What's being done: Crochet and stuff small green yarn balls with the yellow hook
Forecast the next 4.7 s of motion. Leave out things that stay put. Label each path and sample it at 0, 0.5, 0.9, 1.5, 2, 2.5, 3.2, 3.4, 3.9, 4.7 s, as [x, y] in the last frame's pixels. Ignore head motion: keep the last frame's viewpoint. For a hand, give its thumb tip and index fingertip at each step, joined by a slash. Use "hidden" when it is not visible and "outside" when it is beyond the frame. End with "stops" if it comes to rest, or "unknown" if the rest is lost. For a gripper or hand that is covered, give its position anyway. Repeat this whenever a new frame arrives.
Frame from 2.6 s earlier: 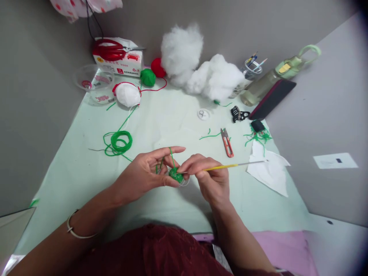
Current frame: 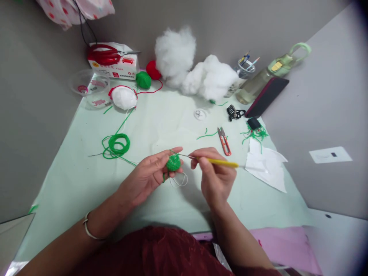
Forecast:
yellow crochet hook: [222, 163] [208, 159] [221, 162] [210, 158] [216, 184] [206, 164] [202, 180] [211, 164] [202, 159] [196, 156]
small green crocheted ball: [174, 163] [177, 166] [173, 161] [173, 165] [174, 171] [171, 170] [174, 175] [172, 171] [173, 177] [164, 174]
left hand: [173, 156]/[183, 152] [180, 169]/[179, 146] [174, 158]/[182, 149] [177, 163]/[180, 147] [175, 159]/[182, 145] [176, 164]/[178, 145] [176, 159]/[178, 145] [176, 159]/[172, 140] [179, 163]/[179, 146] [171, 154]/[166, 156]
right hand: [197, 159]/[191, 157] [188, 158]/[182, 156] [196, 159]/[190, 157] [190, 158]/[184, 157] [187, 168]/[179, 163] [185, 161]/[179, 159] [186, 164]/[176, 159] [190, 160]/[180, 159] [186, 157]/[178, 158] [184, 162]/[181, 152]

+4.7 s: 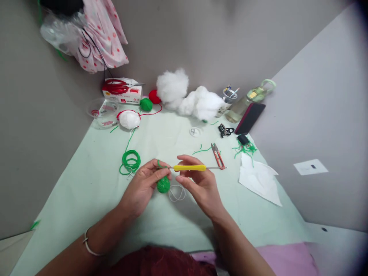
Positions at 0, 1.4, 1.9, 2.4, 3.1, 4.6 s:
yellow crochet hook: [190, 168] hidden [187, 200] [192, 188] [232, 154] [202, 167]
small green crocheted ball: [163, 185] hidden [141, 207] [163, 202] [160, 196] [162, 179]
red thread snips: [218, 156] [172, 200] [184, 169] [186, 171] [188, 175] [187, 175]
right hand: [180, 173]/[179, 165] [159, 201]/[165, 204] [180, 175]/[179, 160] [180, 183]/[170, 172] [222, 153]/[209, 148] [191, 169]/[184, 174]

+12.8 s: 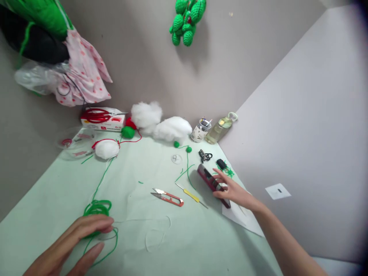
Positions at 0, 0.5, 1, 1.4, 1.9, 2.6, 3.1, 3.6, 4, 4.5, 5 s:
yellow crochet hook: [191, 196] [191, 196] [191, 196] [191, 196] [191, 196] [191, 196] [191, 196] [187, 193] [167, 203] [160, 206] [174, 195]
black phone in a red case: [213, 185] [226, 136] [223, 140] stops
loose coil of green yarn: [98, 211] [98, 211] [98, 211] [84, 233] outside [56, 226] [87, 203] [83, 192] [78, 192] [78, 196] [79, 197]
right hand: [213, 191]/[213, 169] [216, 139]/[232, 135] [214, 147]/[214, 151] outside/[115, 256] [190, 203]/[190, 210] [133, 252]/[142, 251] [141, 230]/[143, 238] [192, 194]/[189, 197] [166, 191]/[161, 196] [143, 210]/[148, 215] [165, 193]/[167, 195]

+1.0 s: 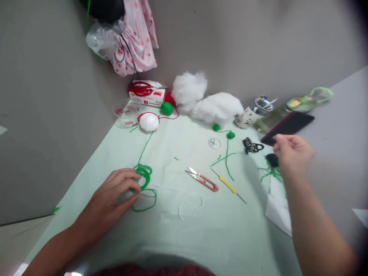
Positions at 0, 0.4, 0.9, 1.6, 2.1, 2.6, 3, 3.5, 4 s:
yellow crochet hook: [228, 186] [228, 186] [228, 186] [228, 186] [228, 186] [224, 180] [208, 185] [200, 185] [217, 180]
loose coil of green yarn: [142, 178] [137, 187] [92, 225] [123, 178] [141, 164] [136, 154] [133, 152] [133, 156] [134, 157]
left hand: [139, 194]/[138, 195] [145, 221]/[141, 228] unknown
right hand: [275, 135]/[273, 140] [166, 233]/[158, 212] [246, 194]/[242, 201] [179, 219]/[184, 220] [183, 201]/[182, 208] [230, 183]/[226, 185] [208, 173]/[200, 175] [183, 184]/[185, 189] [207, 174]/[206, 177]

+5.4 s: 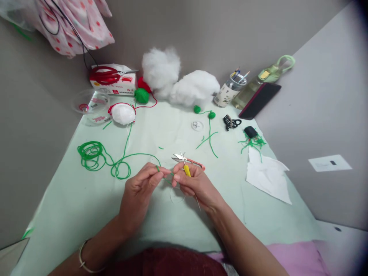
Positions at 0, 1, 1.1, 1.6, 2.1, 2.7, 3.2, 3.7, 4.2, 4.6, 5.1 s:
yellow crochet hook: [187, 171] [190, 173] [191, 174] [199, 169] [203, 170] [192, 211] [204, 184] [198, 167] [203, 170] [214, 180] [216, 178]
loose coil of green yarn: [103, 159] [106, 160] [106, 161] [103, 160] [100, 161] [100, 161] [102, 161] [102, 161] [100, 163] [100, 168] [104, 163]
left hand: [163, 171]/[169, 175] [172, 175]/[171, 176] [172, 175]/[170, 177] [167, 172]/[166, 176] [166, 172]/[165, 175] [168, 175]/[168, 176] [170, 177]/[166, 182] [172, 178]/[171, 183] [162, 171]/[159, 167] [156, 147]/[180, 157] [174, 175]/[185, 161]
right hand: [173, 175]/[174, 174] [170, 174]/[174, 177] [171, 173]/[174, 177] [214, 156]/[192, 166] [193, 170]/[191, 168] [178, 193]/[167, 185] [191, 182]/[177, 178] [187, 169]/[184, 169] [191, 171]/[185, 172] [194, 182]/[188, 181] [196, 175]/[191, 174]

